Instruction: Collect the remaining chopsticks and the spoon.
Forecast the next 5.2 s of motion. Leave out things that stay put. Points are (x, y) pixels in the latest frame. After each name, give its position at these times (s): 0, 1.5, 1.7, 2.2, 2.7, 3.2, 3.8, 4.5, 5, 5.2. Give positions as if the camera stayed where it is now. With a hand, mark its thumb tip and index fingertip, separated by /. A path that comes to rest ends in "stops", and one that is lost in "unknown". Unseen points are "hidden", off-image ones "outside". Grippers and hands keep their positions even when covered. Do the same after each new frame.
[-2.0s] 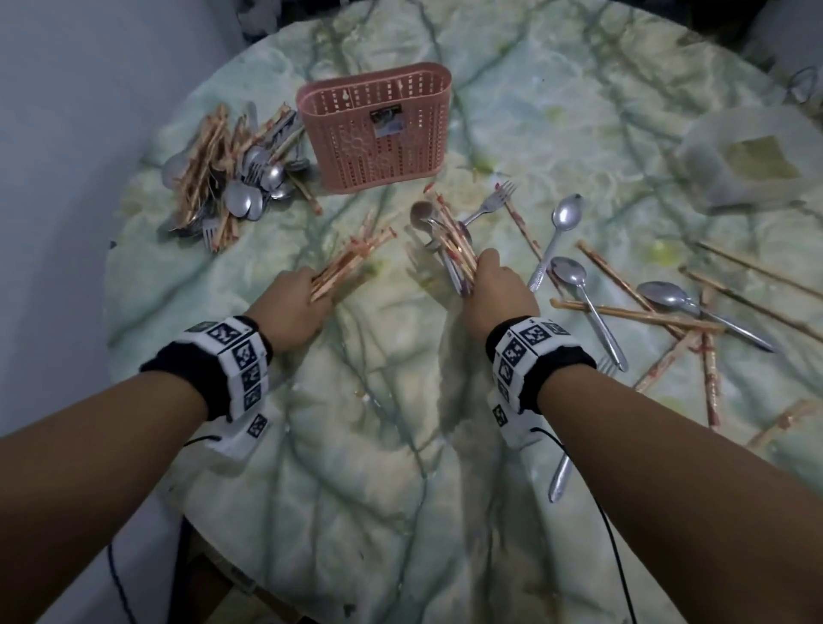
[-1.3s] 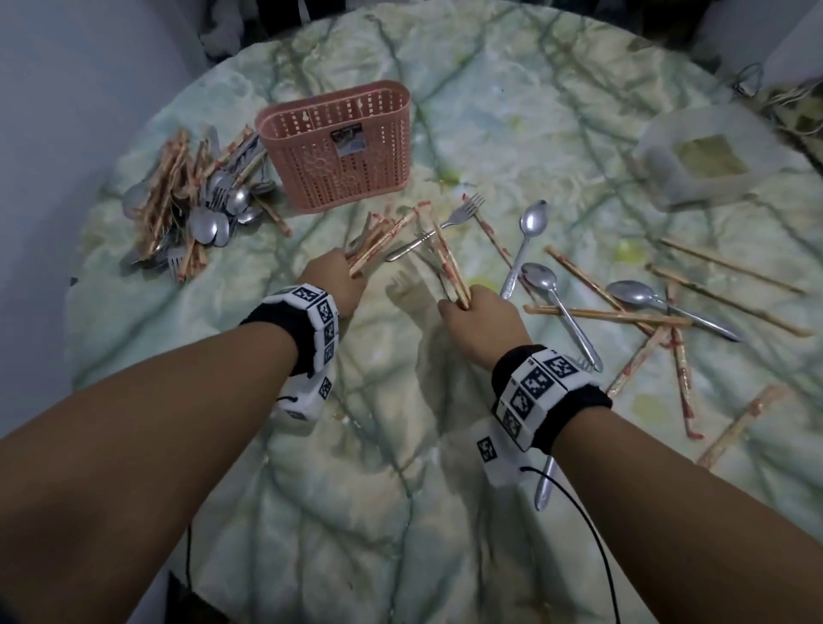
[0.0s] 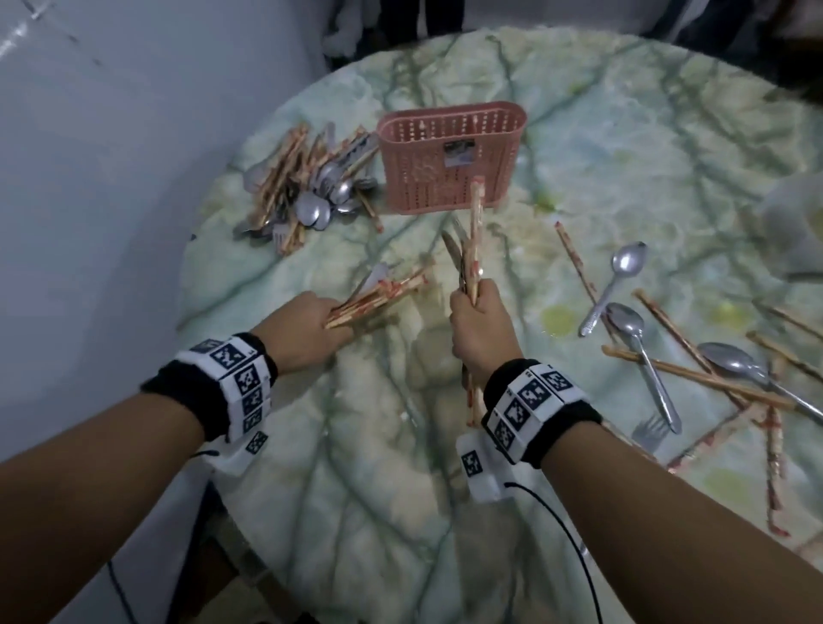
bundle of wooden chopsticks: (373, 300) (282, 297) (273, 339) stops
bundle of chopsticks and spoons: (472, 289) (300, 344) stops
metal fork: (370, 280) (282, 291) hidden hidden hidden hidden hidden hidden hidden hidden
metal fork: (647, 437) (647, 437) (647, 437) (647, 437) (647, 437) (647, 437) (647, 437) (584, 431) (587, 354) (599, 359)
metal spoon: (759, 377) (759, 377) (759, 377) (759, 377) (759, 377) (759, 377) (759, 377) (759, 377) (742, 369) (735, 365)
red-patterned chopstick: (714, 437) (714, 437) (714, 437) (714, 437) (714, 437) (638, 433) (621, 430) (612, 440) (601, 376) (607, 373)
red-patterned chopstick: hidden (622, 441) (622, 441) (622, 441) (622, 441) (616, 411) (625, 386) (625, 386) (601, 383) (594, 373)
red-patterned chopstick: (774, 457) (774, 457) (774, 457) (774, 457) (774, 457) (787, 449) (783, 465) (788, 458) (807, 342) (802, 308)
red-patterned chopstick: outside outside outside outside outside outside (782, 568) (741, 496) (810, 369) (792, 315)
left hand: (356, 328)/(340, 338) (289, 308)/(278, 284) (372, 337)/(369, 311) (617, 409)/(600, 370) (658, 470)/(657, 462) (623, 452)/(628, 440) (634, 465)/(601, 451) (608, 465)/(595, 471) (605, 388)/(611, 385) (613, 386)/(606, 388)
right hand: (457, 292)/(455, 297) (339, 323)/(365, 302) (406, 346)/(431, 323) (689, 426)/(690, 400) (780, 529)/(776, 527) (766, 504)/(747, 475) (772, 552)/(773, 542) (734, 473)/(725, 466) (806, 355)/(795, 350) (778, 341)/(787, 334)

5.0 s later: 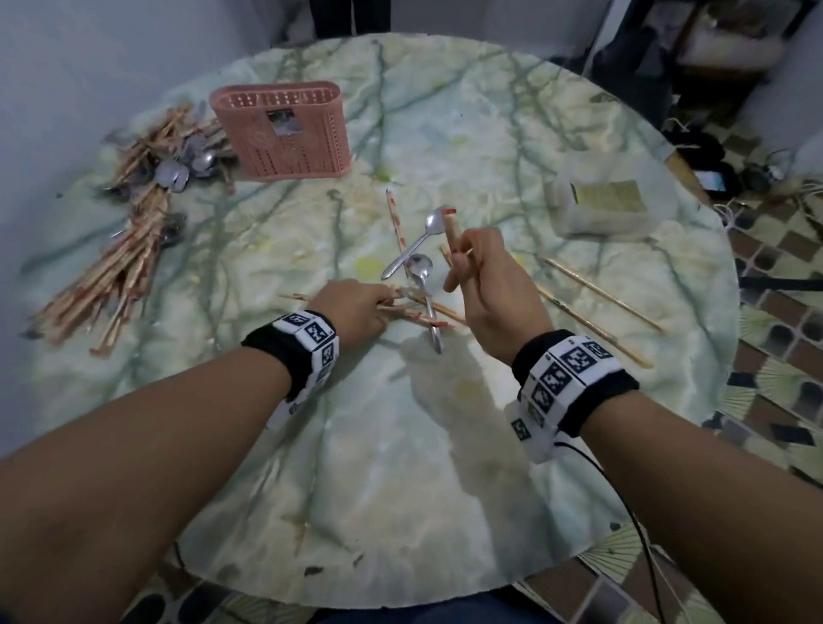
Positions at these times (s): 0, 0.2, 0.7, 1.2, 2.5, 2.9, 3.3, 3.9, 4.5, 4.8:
metal fork: (399, 299) (408, 302) hidden hidden (466, 273) hidden hidden hidden hidden hidden
metal spoon: (415, 243) (415, 243) (415, 243) (415, 243) (415, 243) (415, 243) (427, 228) (326, 266) (295, 257) (285, 246)
metal spoon: (427, 299) (427, 299) (427, 299) (425, 311) (443, 266) (388, 231) (401, 232) (316, 267) (256, 274) (245, 261)
metal spoon: (512, 306) (506, 303) (491, 296) (539, 300) hidden (461, 253) (459, 270) (407, 234) (365, 226) (340, 221)
red-patterned chopstick: (397, 229) (397, 229) (397, 229) (397, 229) (397, 229) (397, 229) (397, 229) (397, 229) (381, 222) (347, 235)
red-patterned chopstick: (466, 288) (466, 288) (466, 288) (466, 288) (466, 288) (483, 320) hidden hidden hidden hidden
wooden chopstick: (444, 311) (444, 311) (444, 311) (474, 318) (443, 287) (404, 240) (413, 242) (326, 277) (265, 283) (256, 272)
red-patterned chopstick: (386, 308) (392, 305) (411, 277) (431, 278) hidden hidden hidden hidden hidden hidden
red-patterned chopstick: (373, 308) (367, 299) (420, 271) (442, 270) (429, 290) hidden hidden hidden hidden hidden
red-patterned chopstick: (454, 244) (490, 232) (503, 292) (558, 290) (543, 274) (465, 261) (459, 282) (406, 241) (355, 256) (362, 262)
red-patterned chopstick: (451, 264) (480, 237) hidden hidden hidden hidden hidden hidden hidden hidden
wooden chopstick: (592, 325) (592, 325) (592, 325) (538, 304) hidden hidden hidden hidden hidden hidden
wooden chopstick: (604, 295) (604, 295) (604, 295) (576, 278) hidden hidden hidden hidden hidden hidden
left hand: (384, 315)/(388, 313) (391, 313)/(382, 315) (431, 295)/(406, 290) (451, 306)/(430, 318) (432, 296)/(428, 272) (403, 257)/(384, 261) (409, 261)/(396, 263) (325, 304)/(307, 294) (294, 290)/(281, 311) (280, 281)/(268, 301)
right hand: (461, 258)/(458, 255) (479, 260)/(492, 258) (505, 305)/(514, 315) (566, 309)/(574, 309) (568, 294)/(571, 286) (469, 277)/(488, 275) (469, 299)/(486, 308) (408, 266)/(425, 258) (372, 276)/(379, 260) (377, 281)/(389, 267)

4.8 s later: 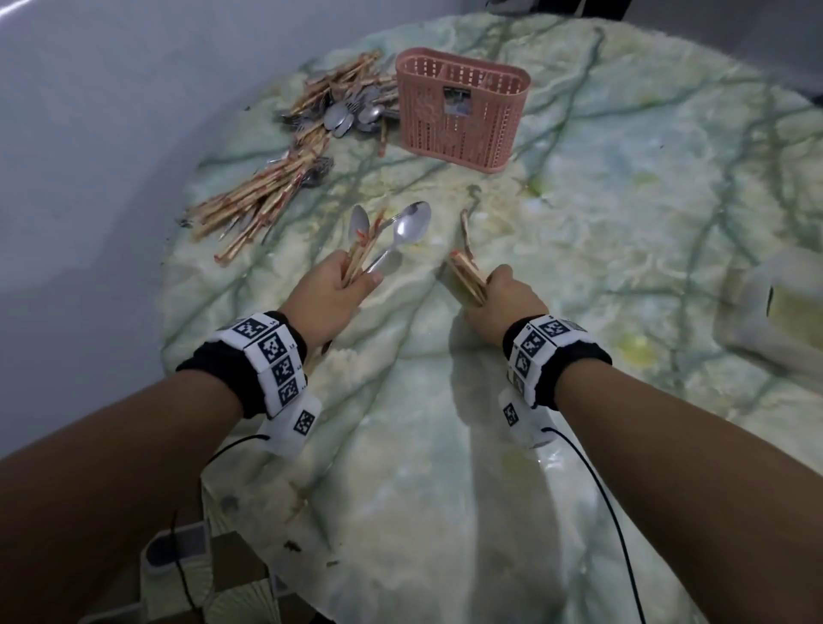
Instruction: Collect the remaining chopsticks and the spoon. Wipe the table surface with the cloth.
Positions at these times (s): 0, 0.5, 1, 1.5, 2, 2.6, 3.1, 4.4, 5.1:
metal spoon: (400, 234) (303, 213) (208, 167) (224, 143) (218, 115) (246, 150) (233, 159) (233, 159) hidden
metal spoon: (464, 230) (421, 205) (393, 196) (371, 189) (353, 183) (331, 197) stops
red-patterned chopstick: (467, 239) (414, 220) (336, 189) (316, 178) (335, 168) (317, 164) (320, 157) hidden hidden
wooden chopstick: (361, 251) (282, 242) (200, 212) hidden hidden hidden hidden hidden hidden
red-patterned chopstick: (468, 277) (426, 262) (325, 235) (303, 223) (323, 219) hidden hidden hidden hidden
left hand: (379, 269)/(362, 282) (305, 239)/(302, 244) (210, 213)/(224, 205) (246, 187)/(250, 174) (246, 156)/(244, 157) (260, 178)/(260, 178) (252, 177)/(244, 196) (315, 280)/(332, 237) (583, 446)/(581, 402)
right hand: (474, 302)/(493, 292) (404, 251)/(400, 249) (310, 225)/(309, 225) (288, 212)/(289, 215) (310, 202)/(316, 205) (297, 215)/(302, 224) (300, 214)/(312, 220) (373, 297)/(409, 280) (640, 476)/(654, 444)

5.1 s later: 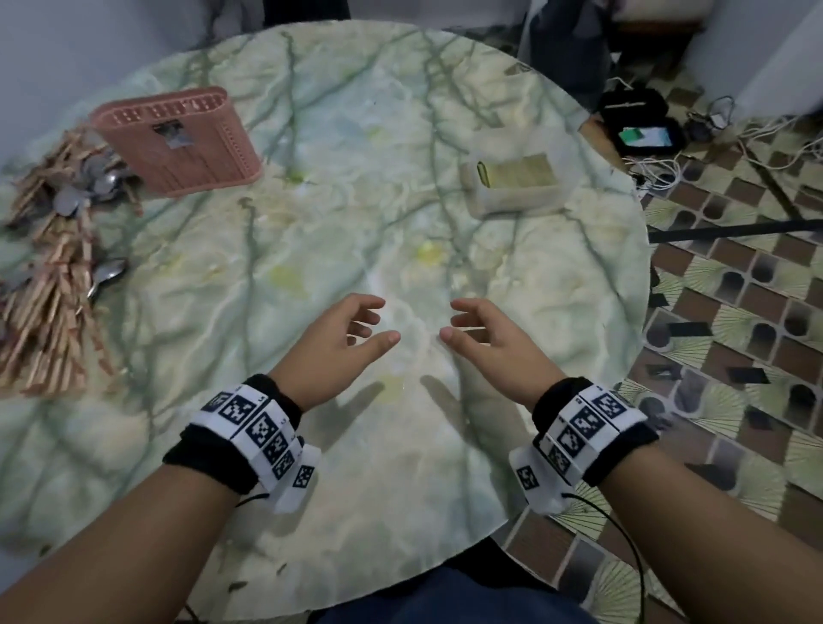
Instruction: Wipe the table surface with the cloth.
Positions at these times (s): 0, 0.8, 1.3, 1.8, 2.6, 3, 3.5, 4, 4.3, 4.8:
folded green cloth: (517, 172) (517, 172) (517, 172) (517, 172) (517, 172) (517, 172) (508, 180) (509, 184) (529, 123) (614, 57)
left hand: (397, 331)/(385, 304) (461, 283)/(452, 262) (549, 255)/(529, 235) (621, 229)/(593, 212) (551, 181)/(523, 169) (566, 174)/(525, 180) (530, 183)/(512, 189) (529, 185)/(503, 189) (529, 149)/(485, 175) (610, 41)/(571, 44)
right hand: (444, 326)/(450, 302) (513, 296)/(517, 277) (590, 266)/(581, 249) (656, 232)/(636, 215) (574, 161)/(552, 150) (588, 147)/(563, 145) (532, 183)/(514, 165) (528, 183)/(520, 178) (536, 124)/(527, 120) (613, 43)/(601, 38)

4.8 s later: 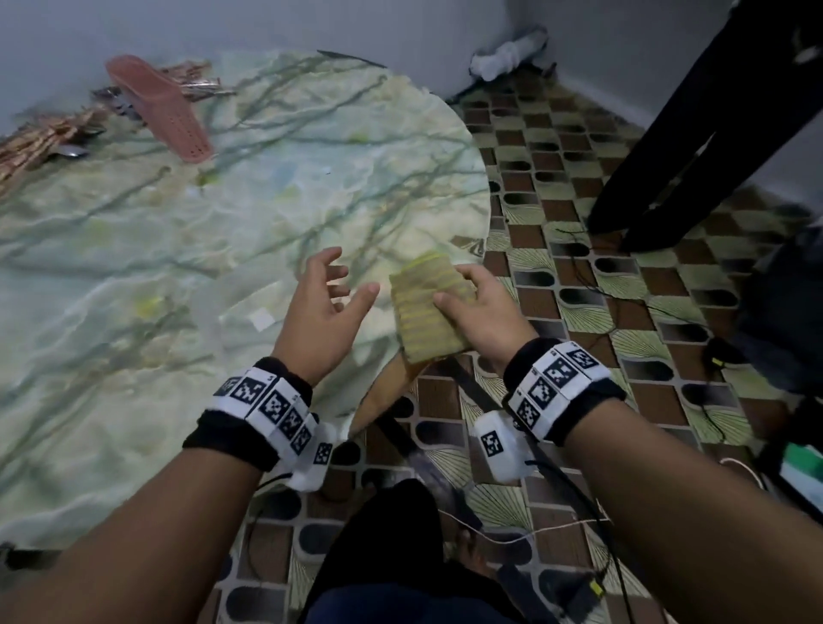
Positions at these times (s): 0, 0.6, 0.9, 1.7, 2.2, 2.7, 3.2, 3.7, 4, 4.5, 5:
folded green cloth: (430, 309) (408, 234) (375, 217) (353, 179) (319, 177) (265, 137) (275, 180) (256, 155) (255, 190) (272, 165) (269, 219)
left hand: (373, 282)/(341, 250) (375, 236)/(348, 216) (346, 233)/(326, 210) (335, 192)/(300, 202) (325, 200)/(295, 212) (347, 198)/(312, 233) (383, 194)/(323, 245) (357, 193)/(297, 245) (374, 195)/(312, 250) (414, 208)/(350, 279) (418, 208)/(350, 281)
right hand: (428, 292)/(437, 277) (409, 216)/(405, 204) (378, 201)/(370, 190) (345, 166)/(333, 161) (310, 165)/(296, 157) (283, 137)/(245, 129) (301, 187)/(267, 194) (273, 166)/(243, 165) (285, 203)/(247, 208) (296, 171)/(265, 177) (302, 228)/(266, 240)

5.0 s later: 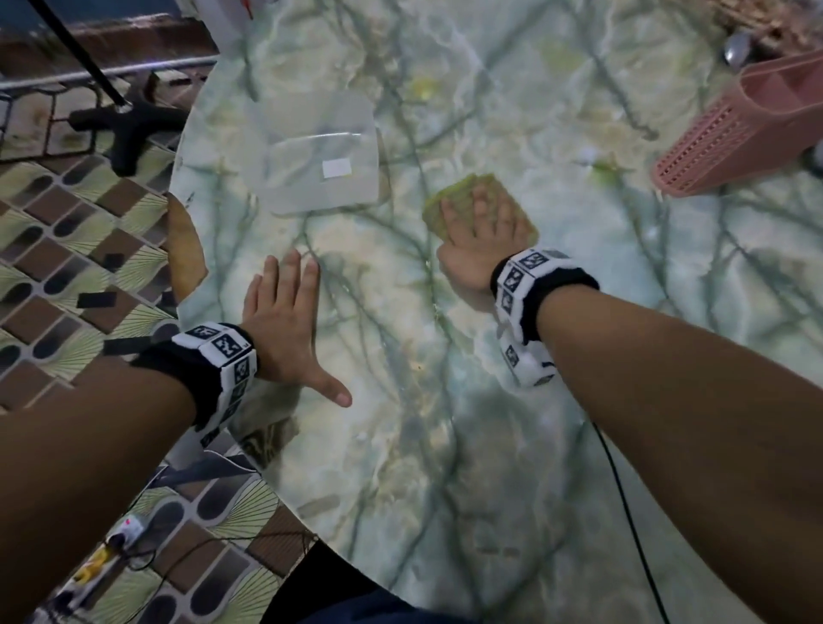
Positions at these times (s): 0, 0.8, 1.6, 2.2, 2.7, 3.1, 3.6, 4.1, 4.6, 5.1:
folded green cloth: (477, 215) (541, 212) (597, 262) (630, 201) (609, 266) (632, 205) (586, 249) (614, 191) (534, 283) (717, 366)
left hand: (360, 398)/(311, 256) (358, 400)/(312, 257) (456, 344)/(435, 242) (459, 322)/(438, 210) (458, 323)/(437, 209) (454, 331)/(437, 210) (454, 332)/(437, 210) (449, 338)/(439, 210) (450, 337)/(438, 210) (478, 381)/(487, 243)
right hand: (441, 246)/(446, 203) (503, 235)/(517, 197) (564, 285)/(576, 241) (590, 212)/(611, 182) (582, 297)/(580, 255) (597, 222)/(611, 189) (560, 279)/(559, 234) (570, 207)/(584, 180) (511, 324)/(501, 271) (693, 389)/(687, 341)

